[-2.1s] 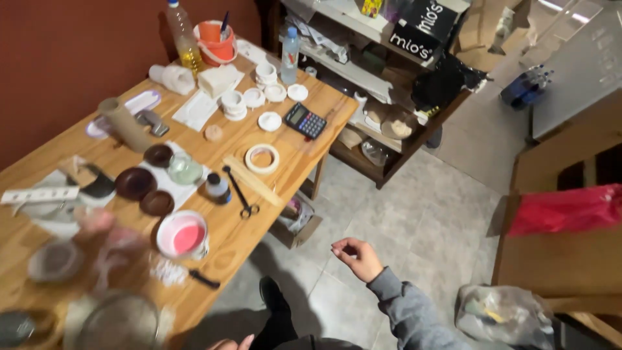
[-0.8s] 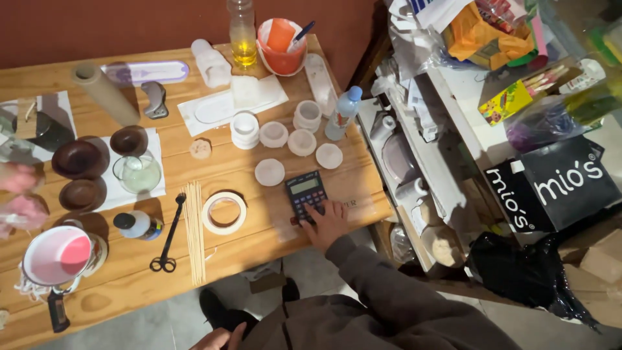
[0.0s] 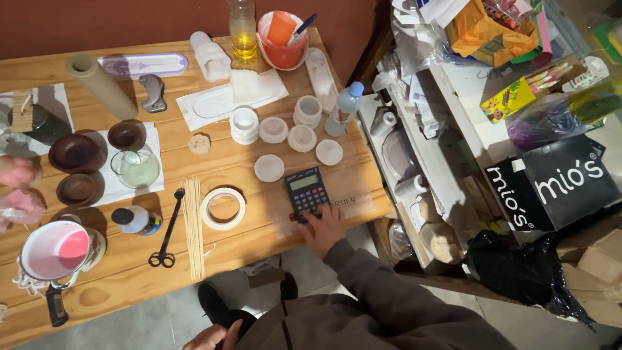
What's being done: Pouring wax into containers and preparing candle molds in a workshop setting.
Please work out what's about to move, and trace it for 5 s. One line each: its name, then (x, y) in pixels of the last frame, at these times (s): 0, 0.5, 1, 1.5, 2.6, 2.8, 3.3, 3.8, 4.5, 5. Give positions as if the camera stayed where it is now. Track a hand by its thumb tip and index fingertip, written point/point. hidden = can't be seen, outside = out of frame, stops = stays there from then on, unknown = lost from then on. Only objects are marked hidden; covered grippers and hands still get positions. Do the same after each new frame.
left hand: (235, 323)/(226, 348) (232, 326)/outside (230, 328)/outside (232, 329)/outside outside outside outside outside outside outside
right hand: (299, 226)/(304, 211) (322, 218)/(328, 204) (301, 239)/(305, 223) (315, 239)/(318, 221) (243, 322)/(230, 310) outside/(182, 345) outside outside outside outside

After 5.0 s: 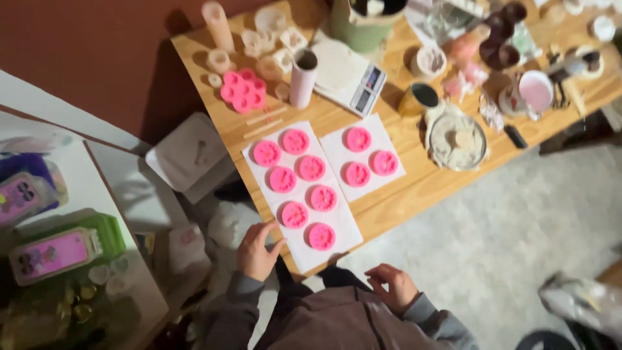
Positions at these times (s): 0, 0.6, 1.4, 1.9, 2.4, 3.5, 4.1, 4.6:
left hand: (283, 240)/(276, 226) (281, 259)/(275, 252) (281, 262)/(277, 254) (286, 262)/(283, 255) (296, 264)/(293, 257) (403, 232)/(402, 224) (389, 163)/(388, 151) (374, 77)/(360, 56)
right hand: (373, 283)/(368, 277) (362, 296)/(359, 290) (360, 300)/(356, 293) (361, 302)/(358, 295) (366, 304)/(363, 297) (446, 258)/(443, 251) (444, 183)/(441, 177) (461, 145)/(457, 139)

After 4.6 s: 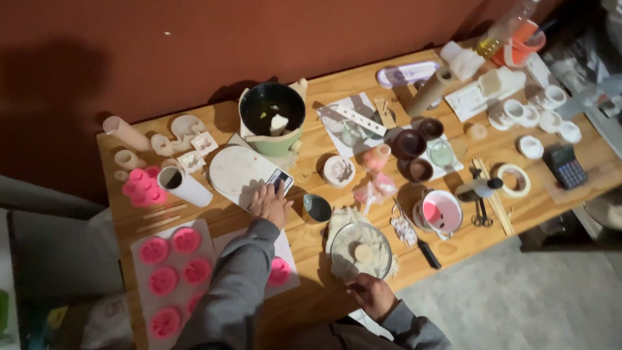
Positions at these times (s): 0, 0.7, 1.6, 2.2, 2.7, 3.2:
small metal pouring cup: (315, 208) (315, 208) (315, 206) (260, 177) (227, 158) (227, 158)
left hand: (290, 201)/(280, 180) (289, 200)/(276, 182) (296, 252)/(296, 237) (285, 333)/(281, 315) (277, 347)/(271, 325) (273, 329)/(271, 308)
right hand: (352, 293)/(349, 285) (358, 264)/(352, 256) (315, 227)/(329, 193) (256, 190)/(272, 159) (245, 184)/(261, 158) (392, 236)/(394, 229)

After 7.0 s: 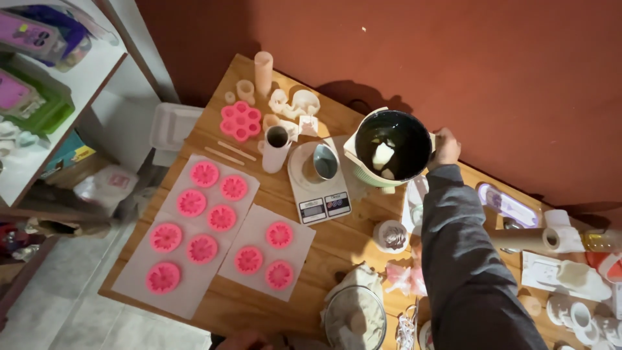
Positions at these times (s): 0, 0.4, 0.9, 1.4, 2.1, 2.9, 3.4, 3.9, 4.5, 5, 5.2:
right hand: (442, 132)/(439, 132) (441, 131)/(435, 132) (438, 130)/(433, 136) (440, 128)/(438, 136) (443, 124)/(439, 130) stops

